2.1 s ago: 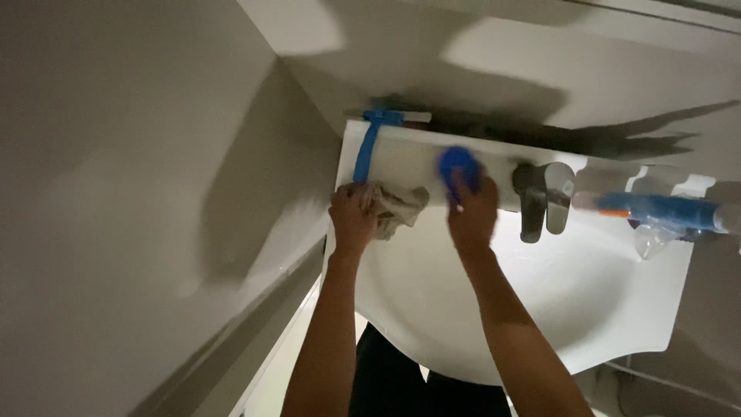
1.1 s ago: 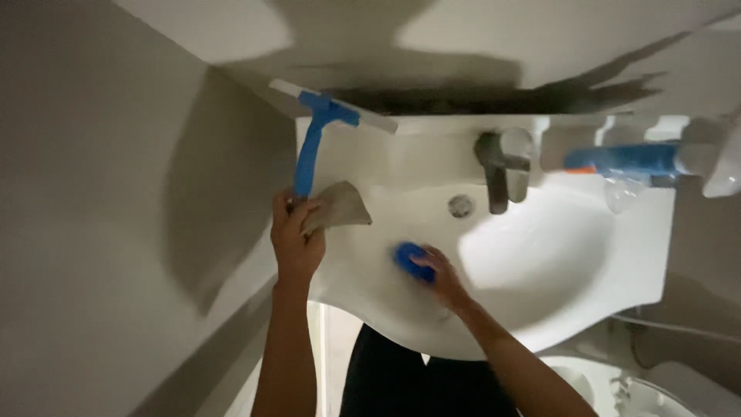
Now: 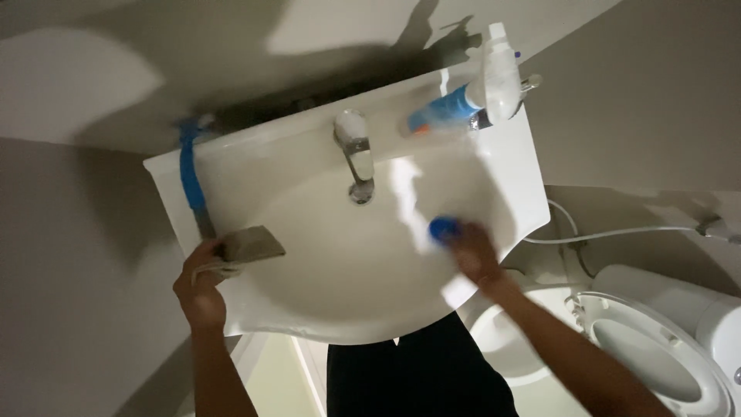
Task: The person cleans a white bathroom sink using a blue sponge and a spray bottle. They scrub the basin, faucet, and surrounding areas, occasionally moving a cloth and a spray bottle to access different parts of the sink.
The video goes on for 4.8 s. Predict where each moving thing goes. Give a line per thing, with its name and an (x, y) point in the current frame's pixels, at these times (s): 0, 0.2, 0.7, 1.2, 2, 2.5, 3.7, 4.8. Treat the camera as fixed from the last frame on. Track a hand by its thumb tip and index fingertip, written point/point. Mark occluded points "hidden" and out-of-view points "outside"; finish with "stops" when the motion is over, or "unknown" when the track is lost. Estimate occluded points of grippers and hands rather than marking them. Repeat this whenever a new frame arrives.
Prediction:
blue scrub brush: (446, 231) (506, 171) (496, 227) (454, 249) (312, 284) (343, 239) (381, 267) (382, 208)
gray-beige cloth: (243, 248) (254, 246) (271, 280) (263, 322) (253, 365) (270, 334) (343, 220) (334, 225)
blue squeegee with gray handle: (191, 180) (187, 188) (212, 185) (202, 193) stops
left hand: (211, 264)/(225, 250) (221, 256)/(220, 241) (231, 274)/(251, 277) (219, 343)/(236, 320) (234, 383)/(246, 363) (258, 335)/(264, 314) (332, 194)/(344, 189) (352, 171)/(352, 178)
right hand: (441, 234)/(446, 240) (498, 194)/(502, 177) (506, 224)/(500, 230) (463, 259)/(462, 249) (326, 301)/(317, 285) (350, 242)/(350, 227) (392, 261)/(387, 259) (384, 227)/(379, 213)

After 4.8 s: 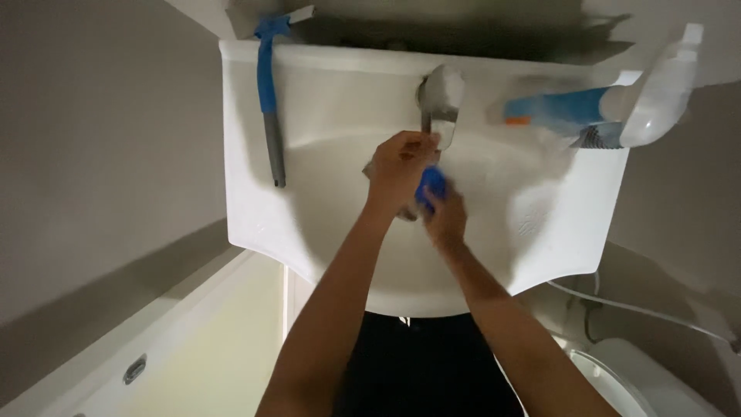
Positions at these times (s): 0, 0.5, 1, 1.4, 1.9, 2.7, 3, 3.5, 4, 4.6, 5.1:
blue scrub brush: (431, 188) (439, 211) (429, 222) (421, 230) (455, 172) (446, 220) (447, 164) (424, 247) (430, 238) (400, 168) (482, 185)
spray bottle with blue label: (585, 108) (615, 112) (580, 136) (341, 274) (311, 279) (328, 264) (325, 268) (335, 167) (375, 71) (366, 81) (366, 81)
left hand: (436, 135)/(429, 143) (644, 142)/(656, 67) (598, 156)/(600, 84) (383, 248)/(375, 254) (354, 245)/(345, 255) (372, 237)/(359, 239) (374, 238)/(358, 240) (375, 148)/(319, 120) (435, 61)/(355, 13) (359, 167)/(306, 119) (301, 293)/(307, 292)
right hand: (425, 207)/(426, 192) (458, 223)/(469, 204) (441, 264)/(444, 259) (429, 242)/(424, 229) (450, 179)/(462, 173) (444, 233)/(446, 236) (439, 180)/(439, 166) (446, 257)/(432, 248) (430, 258)/(433, 248) (394, 191)/(398, 172) (484, 217)/(480, 209)

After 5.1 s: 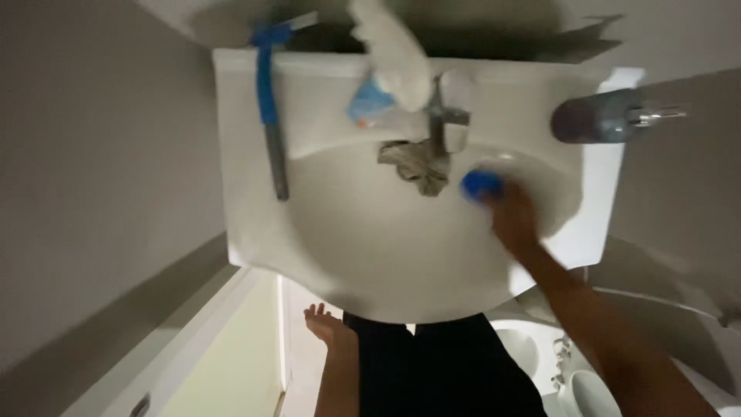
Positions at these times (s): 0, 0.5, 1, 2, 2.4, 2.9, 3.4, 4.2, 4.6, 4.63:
blue scrub brush: (483, 186) (431, 249) (386, 251) (423, 208) (452, 183) (441, 184) (463, 185) (448, 182) (435, 241) (426, 244)
left hand: (307, 310)/(311, 308) (343, 302)/(337, 307) (319, 305)/(337, 296) stops
right hand: (487, 218)/(483, 211) (440, 258)/(441, 255) (398, 268)/(390, 252) (426, 226)/(421, 193) (484, 142)/(466, 155) (386, 203)/(390, 201) (429, 180)/(426, 169) (447, 196)/(457, 167) (431, 250)/(442, 212) (424, 255)/(433, 221)

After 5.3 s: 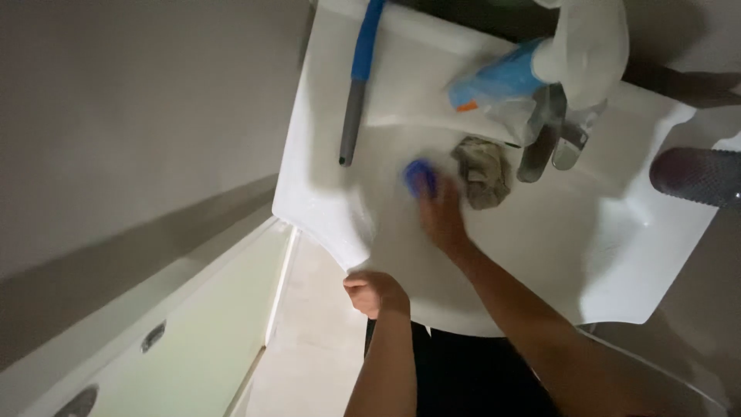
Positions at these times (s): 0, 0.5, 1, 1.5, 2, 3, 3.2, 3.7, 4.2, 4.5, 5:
blue scrub brush: (420, 180) (471, 213) (460, 280) (606, 196) (601, 189) (424, 252) (487, 236) (420, 257) (437, 221) (416, 196) (430, 207)
left hand: (342, 280)/(360, 277) (352, 273)/(363, 278) (352, 286)/(369, 285) (343, 281)/(359, 280) (343, 276)/(355, 280) (335, 281)/(350, 282) (332, 280)/(353, 279) (340, 275)/(332, 282) (337, 276)/(336, 282) (336, 278)/(354, 281) (340, 278)/(359, 274)
right hand: (430, 176)/(440, 160) (470, 231)/(466, 212) (492, 271)/(486, 248) (578, 214)/(603, 189) (575, 201)/(596, 185) (442, 275)/(424, 255) (492, 250)/(485, 240) (431, 276)/(423, 264) (440, 235)/(447, 218) (416, 213)/(420, 196) (432, 235)/(426, 217)

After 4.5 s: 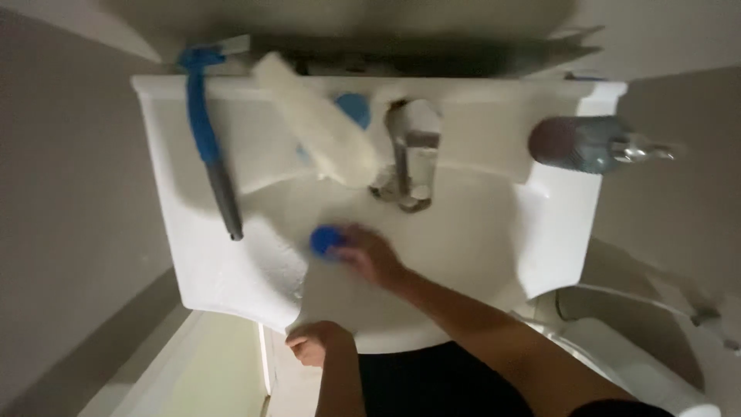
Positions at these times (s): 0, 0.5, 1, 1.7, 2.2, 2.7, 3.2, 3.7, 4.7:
blue scrub brush: (329, 243) (354, 243) (326, 230) (308, 223) (345, 266) (466, 215) (528, 251) (440, 308) (358, 209)
left hand: (287, 341)/(308, 334) (289, 342)/(310, 328) (287, 343)/(309, 332) (289, 336)/(314, 327) (290, 334)/(313, 323) (295, 330)/(316, 329) (293, 328)/(315, 318) (291, 332)/(313, 319) (302, 316)/(301, 337)
right hand: (336, 258)/(334, 240) (365, 268)/(353, 254) (337, 250)/(333, 237) (326, 227)/(324, 211) (364, 260)/(366, 248) (475, 257)/(470, 247) (515, 288)/(513, 282) (466, 327)/(456, 315) (354, 245)/(354, 240)

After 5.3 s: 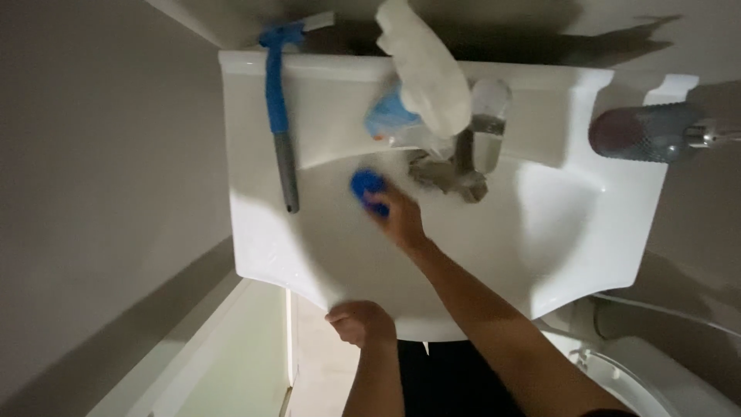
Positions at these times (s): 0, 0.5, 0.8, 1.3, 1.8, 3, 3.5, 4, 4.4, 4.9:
blue scrub brush: (369, 190) (403, 246) (365, 187) (379, 199) (402, 195) (376, 191) (421, 207) (447, 256) (443, 318) (493, 337)
left hand: (325, 323)/(352, 311) (345, 311)/(340, 323) (322, 319)/(344, 313) (324, 322)/(348, 310) (333, 316)/(338, 321) (335, 320)/(329, 325) (323, 320)/(344, 312) (325, 322)/(347, 313) (325, 318)/(346, 310) (325, 320)/(343, 307)
right hand: (368, 217)/(370, 203) (417, 265)/(406, 254) (366, 209)/(368, 196) (387, 224)/(384, 214) (397, 216)/(394, 209) (374, 217)/(375, 207) (415, 224)/(416, 214) (454, 270)/(448, 237) (459, 339)/(447, 321) (494, 355)/(490, 345)

